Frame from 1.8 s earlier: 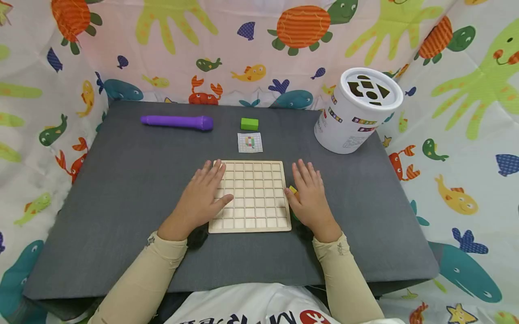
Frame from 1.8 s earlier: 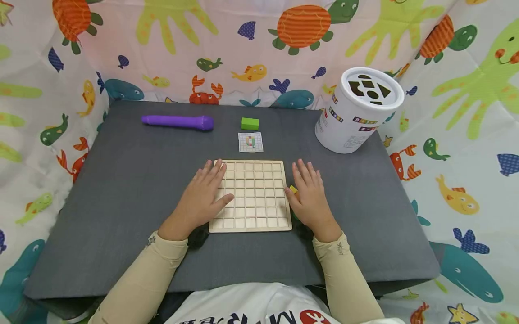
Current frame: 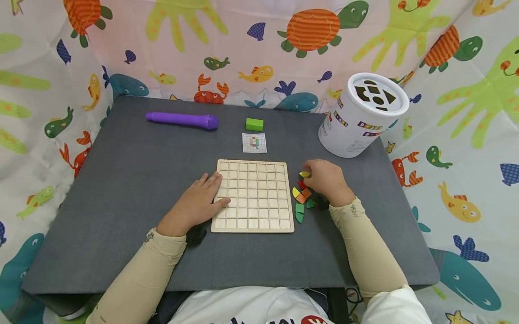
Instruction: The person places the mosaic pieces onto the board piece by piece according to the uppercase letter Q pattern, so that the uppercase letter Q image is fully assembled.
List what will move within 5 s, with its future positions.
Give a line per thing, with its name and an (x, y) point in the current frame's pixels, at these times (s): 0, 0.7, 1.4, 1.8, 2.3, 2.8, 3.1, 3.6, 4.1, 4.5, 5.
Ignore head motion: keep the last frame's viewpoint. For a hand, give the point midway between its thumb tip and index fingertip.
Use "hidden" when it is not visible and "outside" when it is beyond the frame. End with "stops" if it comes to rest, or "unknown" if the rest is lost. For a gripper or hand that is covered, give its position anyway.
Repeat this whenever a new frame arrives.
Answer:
yellow quarter-circle tile: (305, 174) (242, 176) stops
red square tile: (302, 184) (302, 184) (303, 184) (305, 185) (266, 175) (251, 176) stops
yellow quarter-circle tile: (295, 192) (295, 192) (295, 192) (295, 192) (295, 192) (295, 192) (295, 192) (295, 192) (296, 192) (293, 190) (272, 181)
right hand: (304, 174) (247, 179) (303, 184) (306, 187) (269, 178) (255, 178) (261, 173) (296, 178) (295, 194) (292, 190) (274, 182)

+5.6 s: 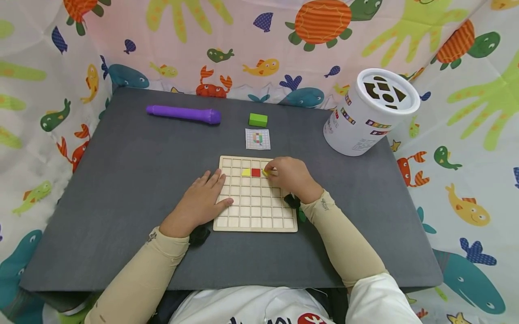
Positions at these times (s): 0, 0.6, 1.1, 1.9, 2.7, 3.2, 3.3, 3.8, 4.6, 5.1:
orange square tile: hidden hidden hidden hidden (305, 197) (305, 193) (305, 193) (268, 183) (246, 180) (246, 180)
right hand: (268, 174) (266, 177) (265, 175) (267, 176) (304, 201) (305, 194) (304, 194) (268, 187) (278, 181) (313, 193)

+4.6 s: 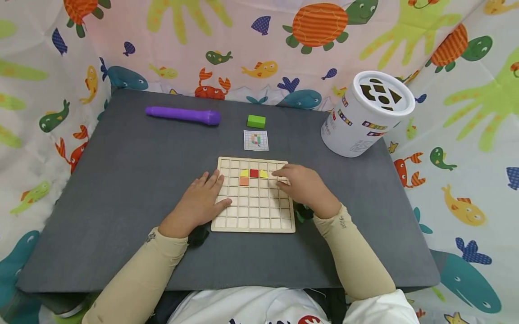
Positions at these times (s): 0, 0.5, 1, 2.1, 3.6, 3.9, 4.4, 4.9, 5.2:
orange square tile: hidden (312, 192) (312, 190) (243, 190) stops
right hand: (276, 181) (311, 194) (312, 191) (246, 193) (316, 200) (315, 198) stops

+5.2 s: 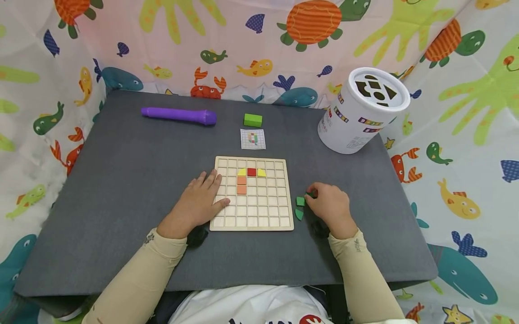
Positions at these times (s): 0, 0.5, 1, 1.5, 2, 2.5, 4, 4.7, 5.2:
green quarter-circle tile: (312, 193) (279, 189) (241, 200) stops
green square tile: (300, 201) (300, 201) (300, 201) (300, 201) (300, 201) (299, 197) (261, 180) stops
right hand: (309, 195) (281, 192) (246, 201) (256, 197) (302, 200) (300, 198) (299, 193) (318, 201) (317, 202)

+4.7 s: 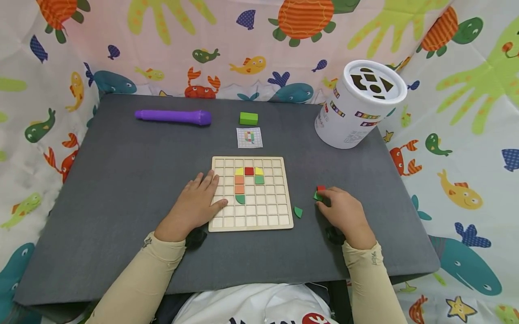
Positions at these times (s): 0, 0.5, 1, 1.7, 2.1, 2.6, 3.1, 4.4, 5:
green square tile: (317, 196) (315, 198) (313, 200) (271, 191) (259, 189) stops
green quarter-circle tile: (298, 212) (298, 212) (298, 212) (298, 212) (298, 212) (298, 212) (298, 213) (261, 199) (261, 199)
right hand: (318, 199) (316, 200) (314, 201) (275, 192) (262, 193) (293, 183) (298, 213) (277, 189) (319, 189)

